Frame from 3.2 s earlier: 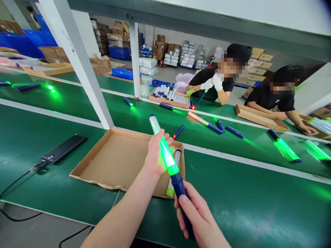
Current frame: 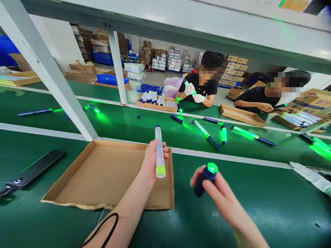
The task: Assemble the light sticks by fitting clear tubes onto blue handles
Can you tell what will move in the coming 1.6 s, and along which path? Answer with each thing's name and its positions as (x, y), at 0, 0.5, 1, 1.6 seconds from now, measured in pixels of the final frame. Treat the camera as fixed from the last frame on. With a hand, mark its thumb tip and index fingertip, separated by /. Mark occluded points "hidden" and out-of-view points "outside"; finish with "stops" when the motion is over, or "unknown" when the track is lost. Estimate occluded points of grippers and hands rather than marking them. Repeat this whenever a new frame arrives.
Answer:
clear tube with green label: (160, 152) (161, 155) (160, 157) (159, 159)
blue light stick handle: (205, 180) (174, 221) (180, 226) (176, 224)
right hand: (203, 179)/(196, 173) (172, 204)/(167, 212) (175, 206)/(169, 210) (173, 210)/(171, 198)

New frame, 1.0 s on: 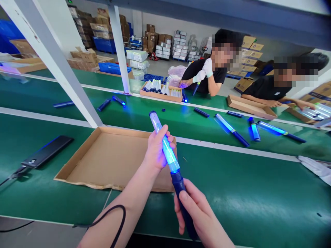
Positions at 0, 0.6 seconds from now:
right hand: (178, 189)/(171, 192) (176, 193)/(174, 182)

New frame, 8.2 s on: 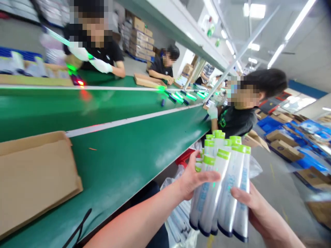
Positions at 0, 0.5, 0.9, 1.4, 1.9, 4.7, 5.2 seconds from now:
bundle of clear tubes: (221, 187) hidden outside outside outside hidden hidden

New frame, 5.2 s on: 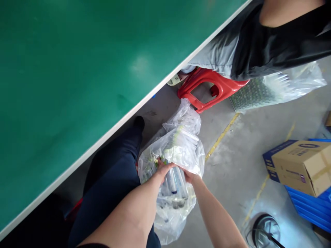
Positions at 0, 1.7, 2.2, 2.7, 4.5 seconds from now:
bundle of clear tubes: (175, 174) hidden hidden outside outside

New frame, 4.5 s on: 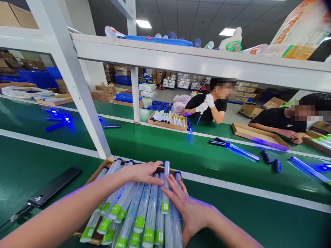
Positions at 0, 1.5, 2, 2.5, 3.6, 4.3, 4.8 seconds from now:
bundle of clear tubes: (145, 207) (135, 192) stops
clear tube with green label: (166, 187) (220, 179) hidden hidden (148, 182) (160, 202) (183, 202)
blue light stick handle: (111, 127) (111, 127) (148, 132) (159, 133) hidden hidden outside
left hand: (163, 184)/(165, 164) (159, 154)/(155, 145) (148, 138)/(147, 134) (156, 138)/(154, 140) (148, 177)/(150, 180) (172, 206)/(166, 196) outside/(189, 214)
right hand: outside/(160, 188) (190, 180)/(190, 168) unknown

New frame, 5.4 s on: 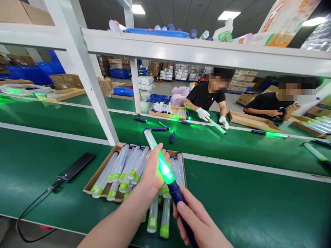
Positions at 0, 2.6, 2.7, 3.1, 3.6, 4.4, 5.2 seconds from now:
clear tube with green label: (159, 156) (177, 132) stops
blue light stick handle: (182, 212) (193, 143) stops
clear tube with green label: hidden hidden hidden (148, 168) (159, 163) (149, 162) (158, 164)
blue light stick handle: hidden (209, 135) (213, 136) (220, 141) (180, 218) (177, 228) (186, 232)
right hand: (178, 200)/(171, 187) (201, 134)/(203, 131) (208, 134)/(210, 132) (214, 140)/(214, 139) (175, 222)/(172, 200) (169, 213)/(169, 201) (181, 214)/(176, 196)

